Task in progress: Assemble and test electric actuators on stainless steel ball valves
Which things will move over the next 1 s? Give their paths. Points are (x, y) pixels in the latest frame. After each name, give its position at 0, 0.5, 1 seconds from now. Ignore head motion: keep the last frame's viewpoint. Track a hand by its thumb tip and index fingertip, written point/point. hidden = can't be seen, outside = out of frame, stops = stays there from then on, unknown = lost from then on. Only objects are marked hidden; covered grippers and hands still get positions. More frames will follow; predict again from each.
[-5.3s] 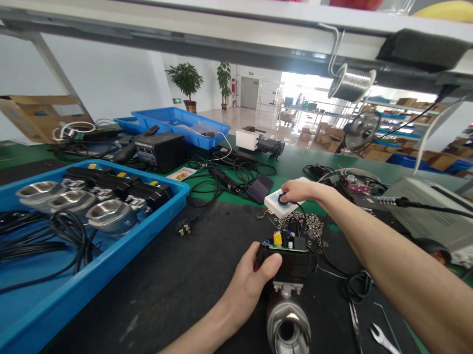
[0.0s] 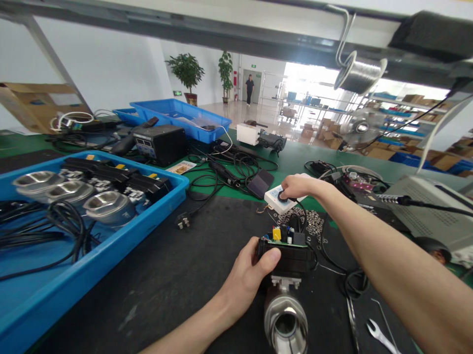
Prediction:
right hand: (282, 198)/(288, 194) (282, 198)/(287, 195) (277, 189)/(285, 189)

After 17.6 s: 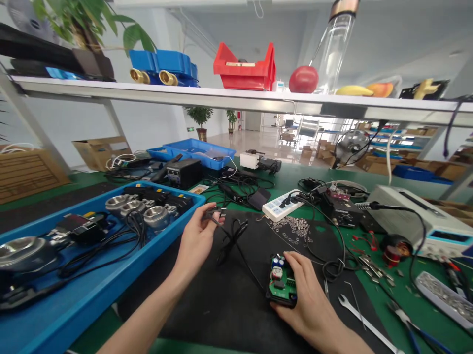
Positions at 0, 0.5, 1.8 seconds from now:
black power cord with plug: (231, 236) (256, 227) (262, 230)
left hand: (220, 212)/(217, 204) (262, 208)/(265, 208) (259, 245)/(266, 236)
right hand: (283, 298)/(284, 255) (307, 264)/(310, 250) (281, 200)/(283, 202)

